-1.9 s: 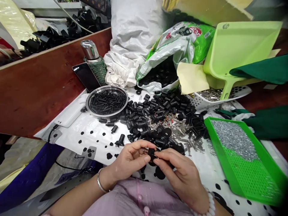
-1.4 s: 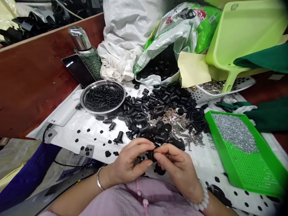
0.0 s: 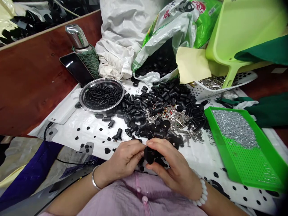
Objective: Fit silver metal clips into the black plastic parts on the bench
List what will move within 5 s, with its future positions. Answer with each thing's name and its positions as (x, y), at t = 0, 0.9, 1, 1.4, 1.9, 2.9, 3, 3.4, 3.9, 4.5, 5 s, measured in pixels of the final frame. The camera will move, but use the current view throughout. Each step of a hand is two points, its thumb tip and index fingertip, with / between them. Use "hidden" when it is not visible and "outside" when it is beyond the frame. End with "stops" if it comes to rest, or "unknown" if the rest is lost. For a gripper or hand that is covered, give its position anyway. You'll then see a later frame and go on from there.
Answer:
black round plastic cap: (149, 155) (148, 149) (148, 150) (150, 150) (149, 147) (153, 154) (153, 154) (150, 151) (150, 150) (168, 142) (181, 143)
silver metal clip: hidden (149, 149) (149, 149) hidden hidden hidden hidden hidden (152, 151) (163, 138) (176, 139)
left hand: (143, 152)/(150, 152) (142, 148)/(146, 151) (141, 148)/(146, 150) (143, 148)/(148, 149) (143, 146)/(148, 148) (146, 150)/(153, 150) (147, 151)/(153, 151) (145, 149)/(152, 150) (144, 148)/(150, 151) (120, 143)/(123, 135) (109, 142)/(111, 134)
right hand: (151, 164)/(148, 144) (146, 169)/(145, 136) (145, 166)/(144, 137) (146, 161)/(147, 138) (145, 156)/(146, 134) (147, 165)/(148, 141) (147, 164)/(149, 141) (146, 163)/(148, 139) (155, 160)/(155, 143) (173, 145)/(170, 140) unknown

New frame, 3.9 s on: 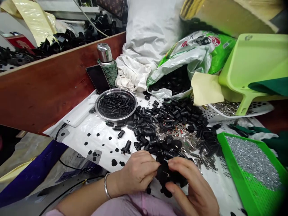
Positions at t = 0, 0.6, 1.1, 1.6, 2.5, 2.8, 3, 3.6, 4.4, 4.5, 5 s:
black round plastic cap: (164, 172) (183, 167) (198, 171) (213, 175) (179, 198) (169, 196) (165, 191) (159, 183) (156, 178) (156, 177) (158, 174)
silver metal clip: (166, 173) (177, 161) (191, 165) (207, 169) (184, 202) (174, 198) (171, 192) (165, 186) (160, 179) (160, 178) (163, 175)
black flanged plastic sleeve: hidden hidden hidden hidden (163, 188) (161, 192) (158, 187) (152, 181) (150, 173) (149, 172) (152, 171)
left hand: (158, 169)/(162, 173) (131, 158)/(136, 149) (119, 153)/(122, 146) (153, 181)/(159, 176) (160, 192)/(163, 184) (159, 187)/(160, 189) (158, 181)/(158, 182) (154, 169)/(153, 177) (150, 157)/(155, 163) (149, 156)/(155, 158) (151, 156)/(158, 154)
right hand: (169, 185)/(170, 165) (188, 171)/(186, 165) unknown

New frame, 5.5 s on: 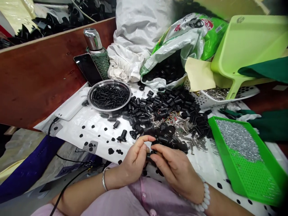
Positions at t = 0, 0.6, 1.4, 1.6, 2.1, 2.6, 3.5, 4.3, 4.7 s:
black round plastic cap: (152, 156) (148, 159) (146, 142) hidden hidden hidden hidden hidden hidden
silver metal clip: (155, 158) (152, 159) (150, 144) hidden hidden hidden hidden hidden hidden
black flanged plastic sleeve: (148, 156) (144, 158) (141, 142) hidden hidden hidden hidden hidden hidden
left hand: (146, 143)/(152, 139) (143, 143)/(150, 139) (138, 128)/(146, 120) (148, 117)/(149, 110) (130, 142)/(134, 136) (134, 149)/(136, 142) (153, 150)/(157, 144) (144, 133)/(148, 120) (129, 142)/(131, 124)
right hand: (154, 157)/(149, 149) (148, 170)/(147, 149) (149, 164)/(151, 137) (180, 156)/(181, 138) (167, 157)/(165, 154) (157, 151)/(157, 153) (180, 159)/(181, 149) (190, 151)/(188, 140) (163, 129)/(160, 122)

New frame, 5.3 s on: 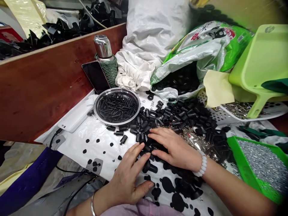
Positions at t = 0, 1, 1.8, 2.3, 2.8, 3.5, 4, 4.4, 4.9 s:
black plastic socket with cap: hidden (146, 144) (153, 165) (154, 168) (158, 175) (157, 172) (159, 169) (160, 171) (166, 182)
left hand: (149, 180)/(149, 153) (140, 146)/(141, 141) (156, 176)/(156, 155) (156, 174)/(159, 162) (158, 181)/(161, 163) (157, 168)/(162, 174) (165, 181)/(159, 157) (164, 185)/(163, 158) (167, 197)/(167, 169)
right hand: (153, 149)/(148, 136) (149, 147)/(148, 143) (168, 175)/(156, 162) (175, 184)/(156, 168) (169, 183)/(159, 169) (176, 192)/(159, 176) (164, 173)/(158, 164) (166, 179)/(159, 165) (174, 189)/(171, 179)

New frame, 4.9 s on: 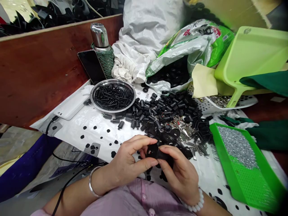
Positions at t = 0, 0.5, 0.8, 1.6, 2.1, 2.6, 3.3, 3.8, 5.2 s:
black plastic socket with cap: (157, 153) (159, 156) (160, 157) (164, 161) (158, 160) (163, 156) (158, 143) (153, 141) hidden
left hand: (157, 162)/(158, 142) (162, 167)/(165, 146) (158, 164)/(167, 147) (158, 166)/(175, 151) (153, 161)/(166, 147) (152, 157)/(167, 144) (150, 149)/(159, 134) (146, 145)/(152, 130) (139, 140)/(141, 132)
right hand: (162, 160)/(160, 150) (161, 161)/(156, 151) (164, 163)/(160, 147) (165, 163)/(155, 158) (163, 163)/(160, 152) (165, 161)/(164, 148) (158, 149)/(155, 142) (154, 145)/(151, 145) (202, 159)/(203, 157)

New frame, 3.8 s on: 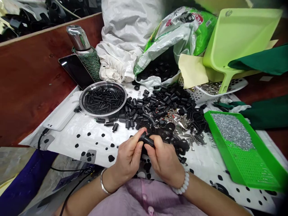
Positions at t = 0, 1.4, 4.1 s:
left hand: (140, 145)/(144, 129) (134, 141)/(135, 132) (148, 122)/(146, 122)
right hand: (147, 144)/(146, 144) (199, 149)/(200, 147) (208, 150)/(205, 147)

